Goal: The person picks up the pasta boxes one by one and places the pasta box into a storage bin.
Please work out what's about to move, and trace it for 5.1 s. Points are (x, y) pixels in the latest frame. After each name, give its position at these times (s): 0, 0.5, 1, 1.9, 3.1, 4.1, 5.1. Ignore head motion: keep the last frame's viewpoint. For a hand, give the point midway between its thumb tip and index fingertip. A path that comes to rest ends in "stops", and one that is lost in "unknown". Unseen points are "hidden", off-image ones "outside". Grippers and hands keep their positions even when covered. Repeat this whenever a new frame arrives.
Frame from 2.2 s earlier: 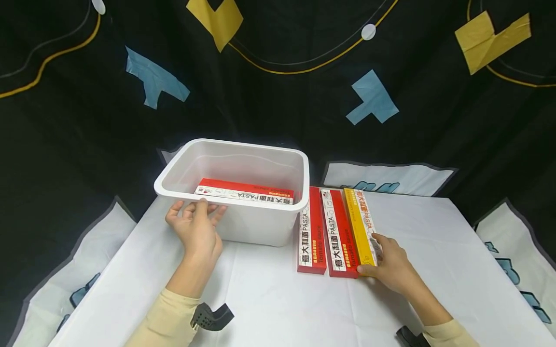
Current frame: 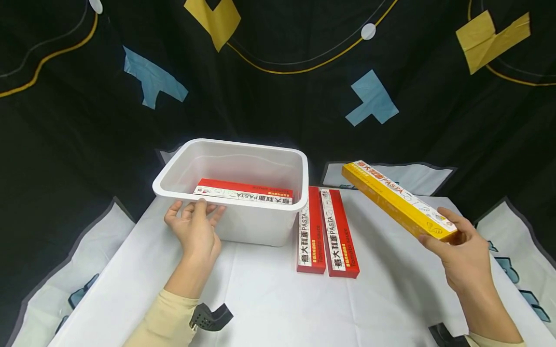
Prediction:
yellow pasta box: (395, 200) (366, 172) (312, 163) (252, 174) (240, 182) stops
right hand: (420, 220) (395, 195) (347, 177) (280, 172) (270, 167) (318, 177) (330, 242)

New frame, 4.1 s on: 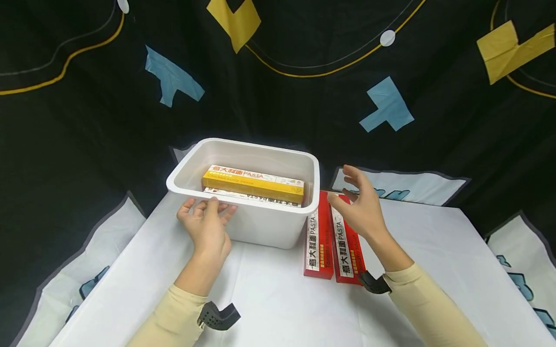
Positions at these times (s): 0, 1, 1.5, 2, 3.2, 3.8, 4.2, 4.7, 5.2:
red pasta box: (346, 240) (346, 233) (349, 232) (366, 226) (392, 195) (343, 179) (304, 182) (267, 188) (254, 189)
right hand: (330, 181) (339, 247) (347, 260) (378, 243) (420, 209) (377, 188) (339, 182) (299, 180) (275, 184)

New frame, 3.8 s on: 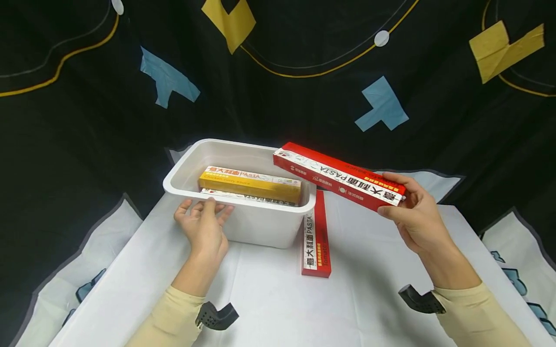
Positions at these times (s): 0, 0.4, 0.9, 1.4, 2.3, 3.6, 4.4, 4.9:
red pasta box: (338, 177) (301, 182) (264, 188) (251, 189) (243, 193) stops
red pasta box: (315, 232) (315, 232) (315, 232) (315, 232) (315, 232) (315, 232) (315, 231) (331, 227)
right hand: (373, 186) (335, 181) (296, 180) (272, 184) (268, 189) (321, 211) (303, 250) (332, 242)

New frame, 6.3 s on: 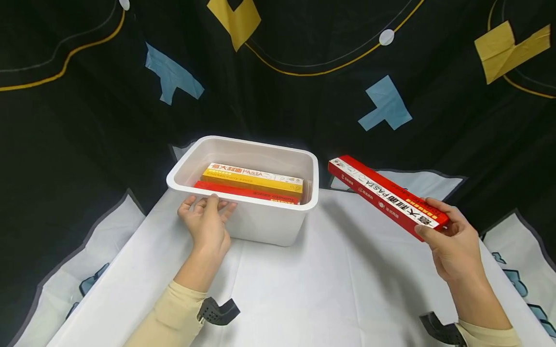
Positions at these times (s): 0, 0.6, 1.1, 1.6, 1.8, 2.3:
red pasta box: (386, 197) (355, 180) (315, 176) (281, 171) (271, 172) (257, 168)
right hand: (412, 209) (388, 189) (347, 177) (310, 169) (298, 167) (283, 162)

